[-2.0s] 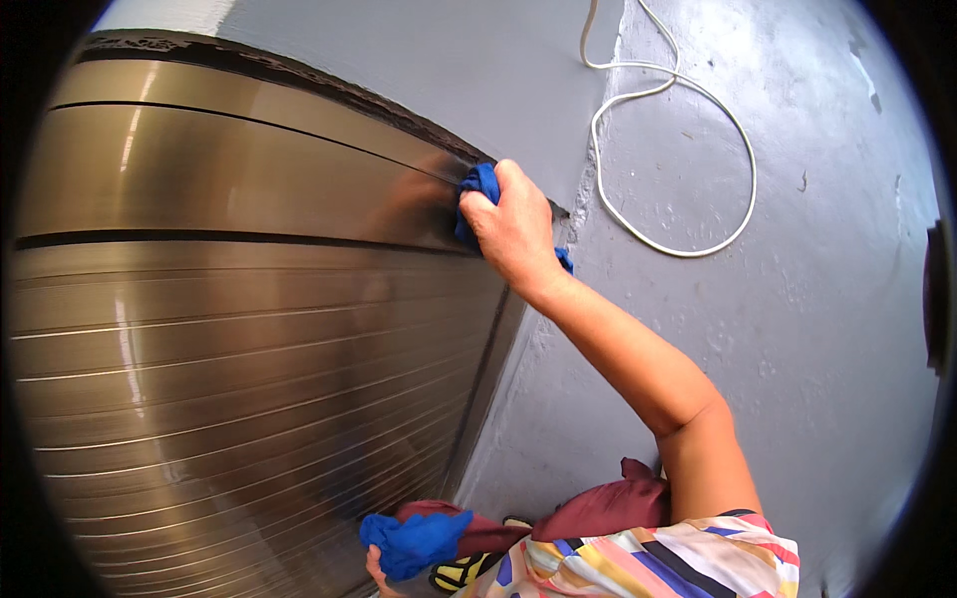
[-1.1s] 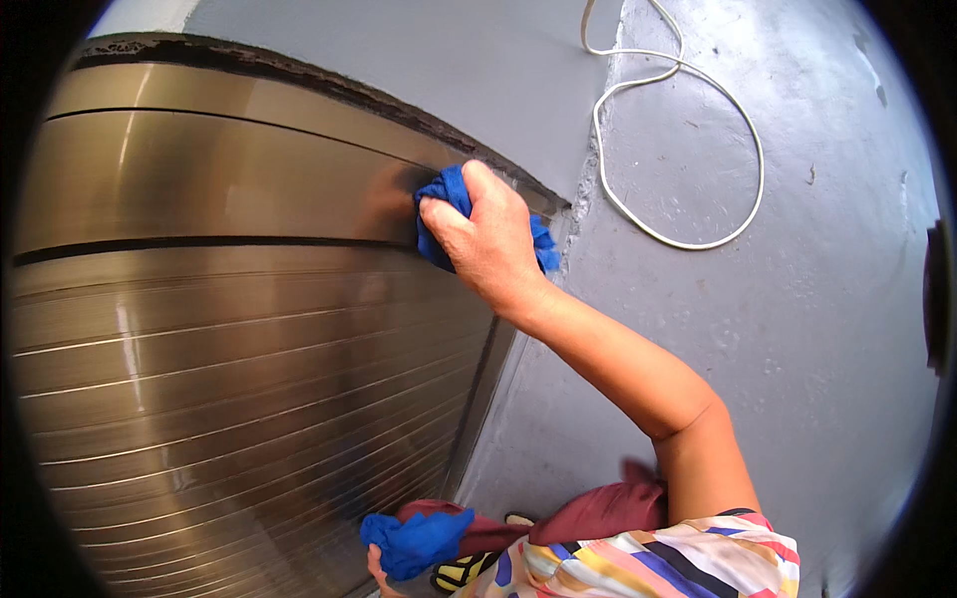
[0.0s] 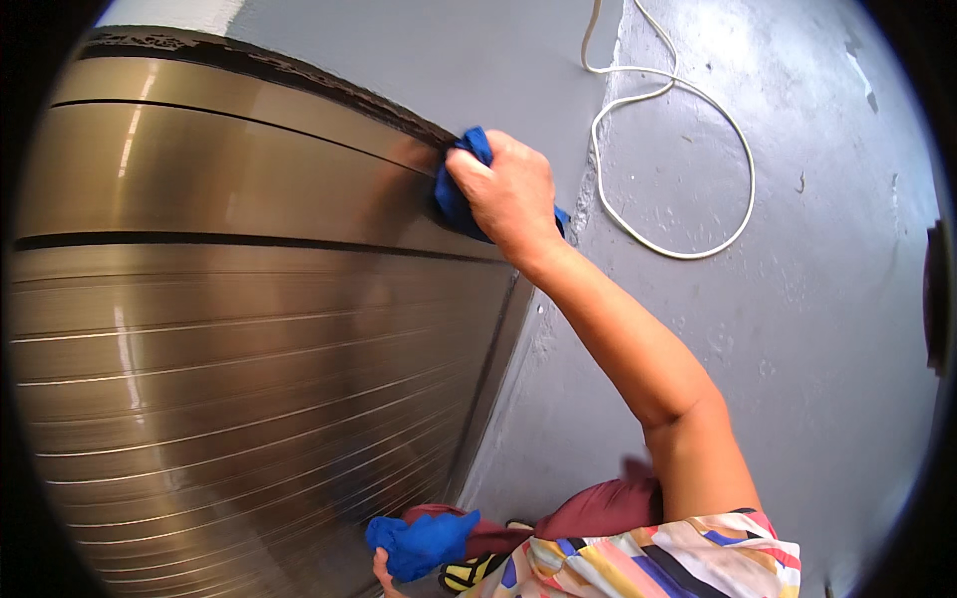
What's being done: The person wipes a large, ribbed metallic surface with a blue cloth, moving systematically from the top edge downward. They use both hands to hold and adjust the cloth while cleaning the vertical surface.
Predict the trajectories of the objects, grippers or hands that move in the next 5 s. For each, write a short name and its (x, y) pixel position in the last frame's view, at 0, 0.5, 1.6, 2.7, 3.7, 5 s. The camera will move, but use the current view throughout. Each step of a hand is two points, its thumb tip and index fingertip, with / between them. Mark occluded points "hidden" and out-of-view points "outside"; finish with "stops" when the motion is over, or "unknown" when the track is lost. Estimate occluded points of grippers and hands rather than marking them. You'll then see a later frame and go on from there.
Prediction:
blue wiping cloth: (464, 187) (487, 218) (488, 227) (474, 227) (454, 240) (526, 224)
left hand: (455, 549)/(463, 522) (415, 535)/(434, 530) (395, 535)/(431, 525) (376, 547)/(419, 517) (396, 565)/(438, 525) (484, 548)/(475, 517)
right hand: (454, 159)/(472, 170) (479, 175)/(494, 192) (462, 162)/(457, 182) (455, 187)/(465, 209) (452, 194)/(463, 220) (517, 214)/(525, 220)

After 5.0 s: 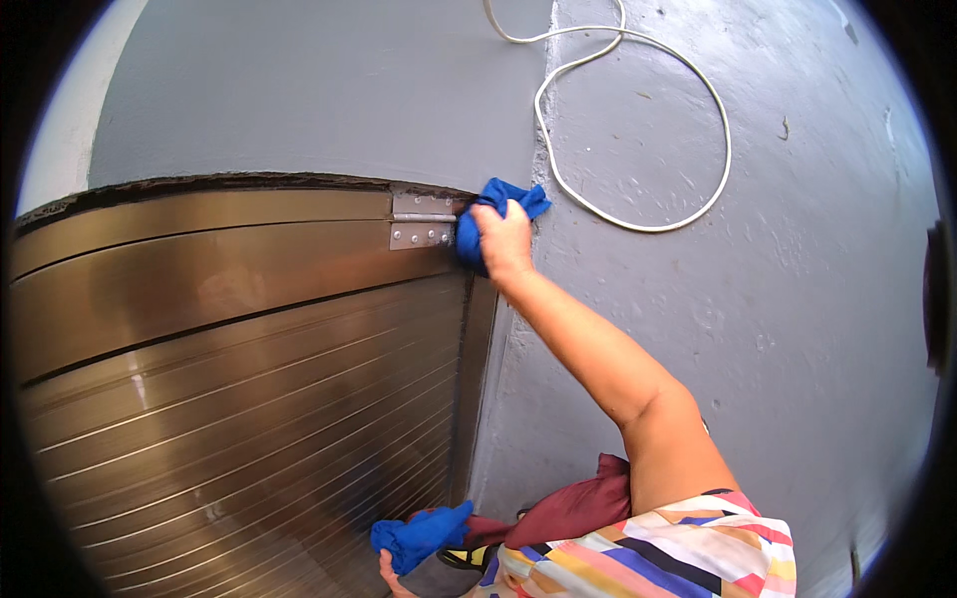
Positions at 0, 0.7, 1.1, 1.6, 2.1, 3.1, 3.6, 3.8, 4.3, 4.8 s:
blue wiping cloth: (490, 217) (514, 214) (518, 231) (470, 242) (477, 233) (423, 205) (432, 217) (385, 252) (430, 306) (409, 341)
bundle of blue and gray cloths: (422, 538) (418, 534) (421, 541) (422, 537) (420, 536) (421, 526) (428, 527) (422, 530) (445, 525) (447, 525)
left hand: (473, 546)/(470, 515) (385, 546)/(413, 521) (382, 549)/(408, 522) (380, 550)/(402, 522) (385, 550)/(409, 525) (383, 532)/(413, 503) (387, 532)/(408, 501) (384, 535)/(402, 505) (407, 523)/(432, 497) (408, 523)/(431, 495)
right hand: (479, 209)/(490, 212) (484, 205)/(492, 213) (510, 212)/(521, 222) (463, 239)/(476, 238) (452, 246)/(459, 246) (403, 236)/(410, 222) (406, 243)/(410, 207) (380, 269)/(375, 253) (408, 296)/(423, 286) (397, 317)/(402, 306)

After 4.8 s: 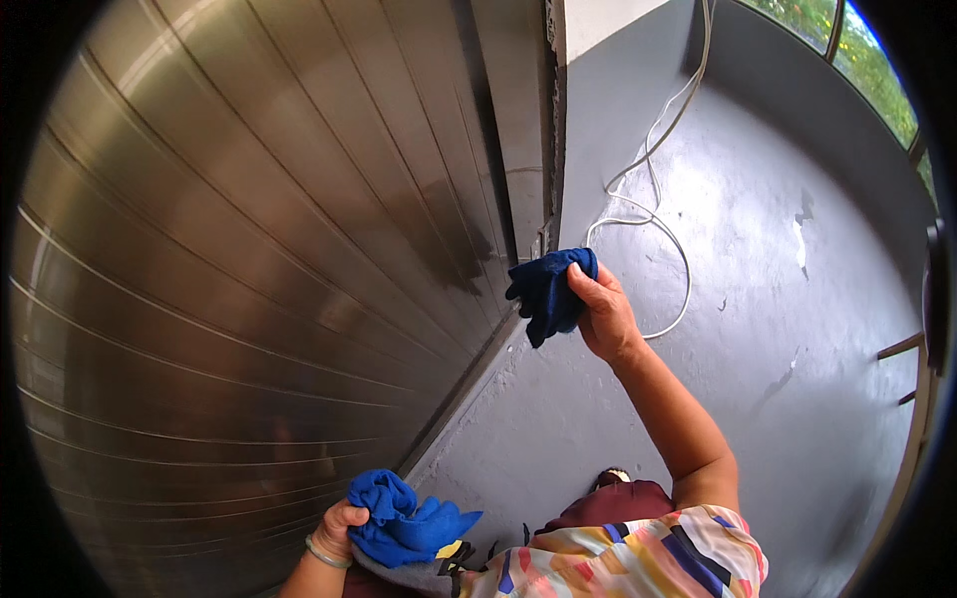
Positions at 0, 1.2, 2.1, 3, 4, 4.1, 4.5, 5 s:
blue wiping cloth: (549, 292) (504, 308) (533, 290) (452, 233) (448, 198) (401, 112) (486, 296) (466, 270)
bundle of blue and gray cloths: (407, 526) (432, 501) (337, 541) (359, 537) (378, 540) (380, 536) (370, 554) (374, 548)
left hand: (361, 512)/(392, 490) (403, 490)/(422, 465) (287, 536)/(313, 509) (310, 533)/(327, 503) (331, 538)/(352, 511) (335, 532)/(359, 507) (322, 545)/(345, 519) (323, 541)/(338, 512)
right hand: (574, 265)/(556, 269) (558, 297)/(507, 282) (540, 283)/(543, 276) (461, 227)/(484, 225) (443, 146)/(465, 138) outside (484, 264)/(499, 261) (474, 269)/(490, 269)

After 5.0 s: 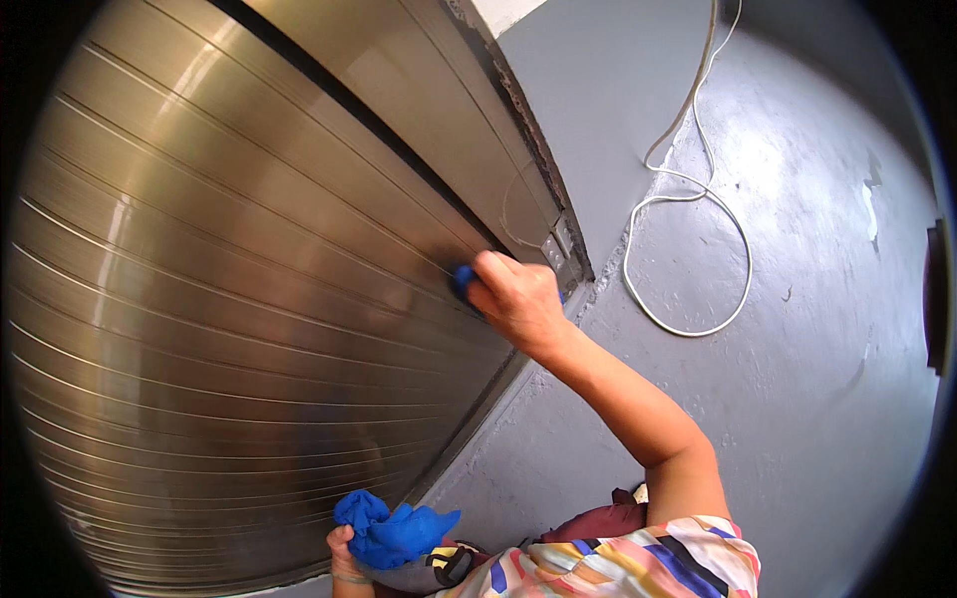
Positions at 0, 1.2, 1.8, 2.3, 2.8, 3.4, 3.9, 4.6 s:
blue wiping cloth: (471, 284) (512, 285) (406, 222) (549, 330) (512, 326) (351, 296) (347, 283) (510, 380)
bundle of blue and gray cloths: (393, 537) (391, 539) (397, 535) (388, 542) (387, 550) (390, 545) (411, 542) (410, 524)
left hand: (346, 527)/(367, 502) (347, 535)/(370, 507) (350, 527)/(376, 503) (343, 534)/(371, 509) (338, 547)/(363, 519) (352, 547)/(380, 519) (361, 529)/(401, 503) (367, 514)/(400, 484)
right hand: (481, 281)/(495, 281) (511, 257)/(524, 258) (406, 156)/(426, 154) (552, 304)/(561, 306) (519, 321)/(532, 327) (339, 218)/(355, 223) (319, 185)/(347, 188) (525, 355)/(517, 355)

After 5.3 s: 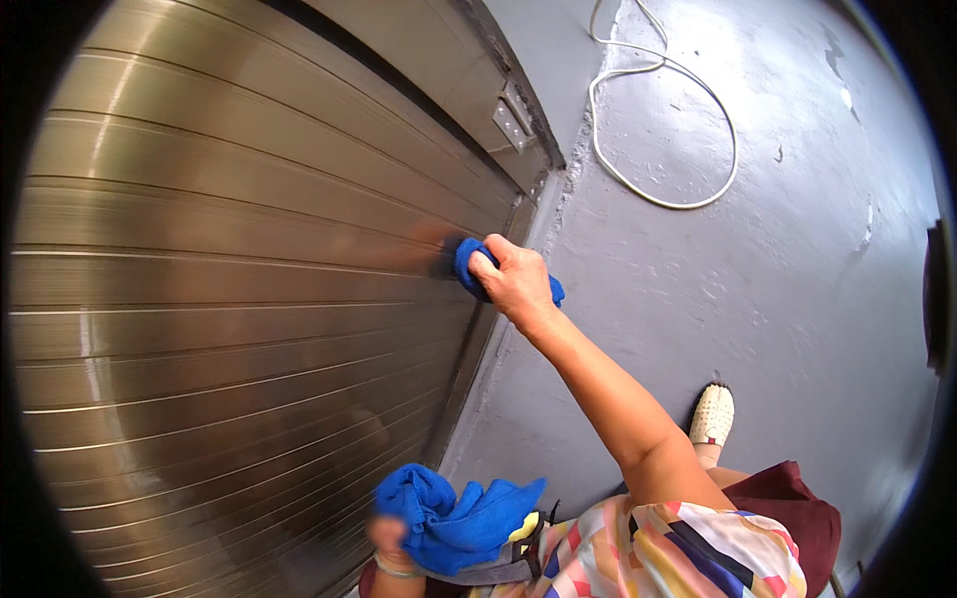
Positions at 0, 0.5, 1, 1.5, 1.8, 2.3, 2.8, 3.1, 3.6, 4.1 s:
blue wiping cloth: (477, 268) (466, 264) (457, 282) (369, 278) (419, 279) (488, 291) (360, 308) (437, 309) (154, 295) (466, 317)
bundle of blue and gray cloths: (456, 526) (444, 534) (457, 538) (453, 538) (465, 557) (464, 552) (457, 563) (447, 563) (452, 551) (462, 576)
left hand: (388, 530)/(404, 479) (382, 541)/(407, 493) (402, 543)/(426, 498) (391, 550)/(420, 499) (407, 578)/(438, 529) (404, 562)/(432, 512) (395, 585)/(427, 527) (386, 586)/(422, 529) (394, 567)/(429, 511) outside/(429, 542)
right hand: (475, 252)/(490, 260) (464, 251)/(479, 256) (455, 274)/(476, 279) (368, 280)/(388, 269) (415, 275)/(438, 272) (486, 284)/(504, 288) (364, 294)/(393, 299) (432, 301)/(456, 302) (171, 284)/(184, 274) (461, 309)/(482, 311)

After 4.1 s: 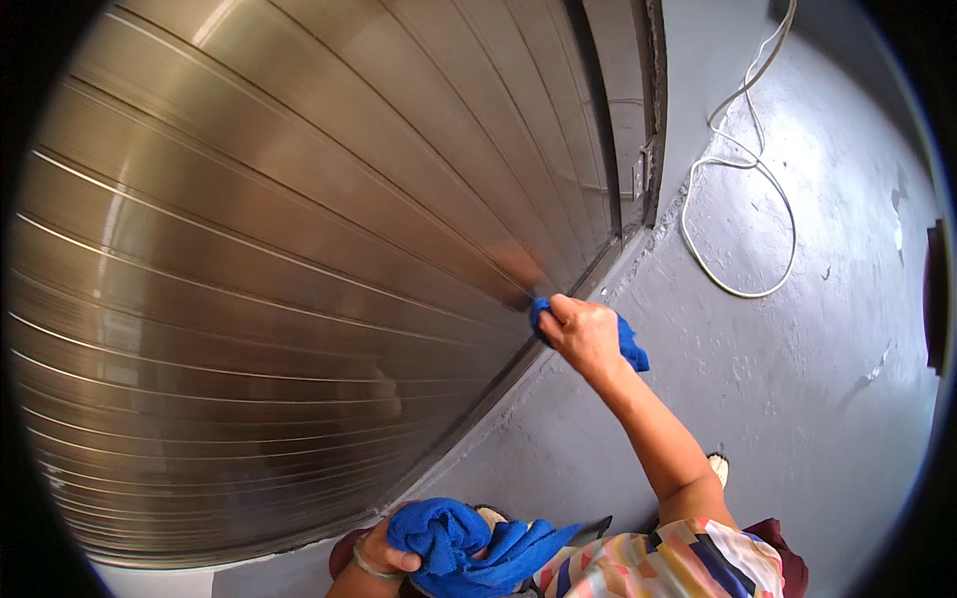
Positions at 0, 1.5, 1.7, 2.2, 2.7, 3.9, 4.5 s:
blue wiping cloth: (547, 320) (470, 350) (475, 312) (464, 379) (411, 498) (305, 570) (277, 580)
bundle of blue and gray cloths: (471, 552) (443, 472) (473, 487) (508, 544) (507, 548) outside (313, 587)
left hand: (397, 561)/(448, 511) (395, 495)/(434, 414) (455, 535)/(457, 438) (465, 586)/(478, 506) (464, 556)/(500, 510) outside/(342, 572) outside/(294, 567)
right hand: (545, 311)/(563, 320) (432, 344)/(469, 337) (438, 278)/(442, 336) (423, 387)/(376, 418) (391, 492)/(376, 482) (296, 556)/(295, 544) (373, 589)/outside

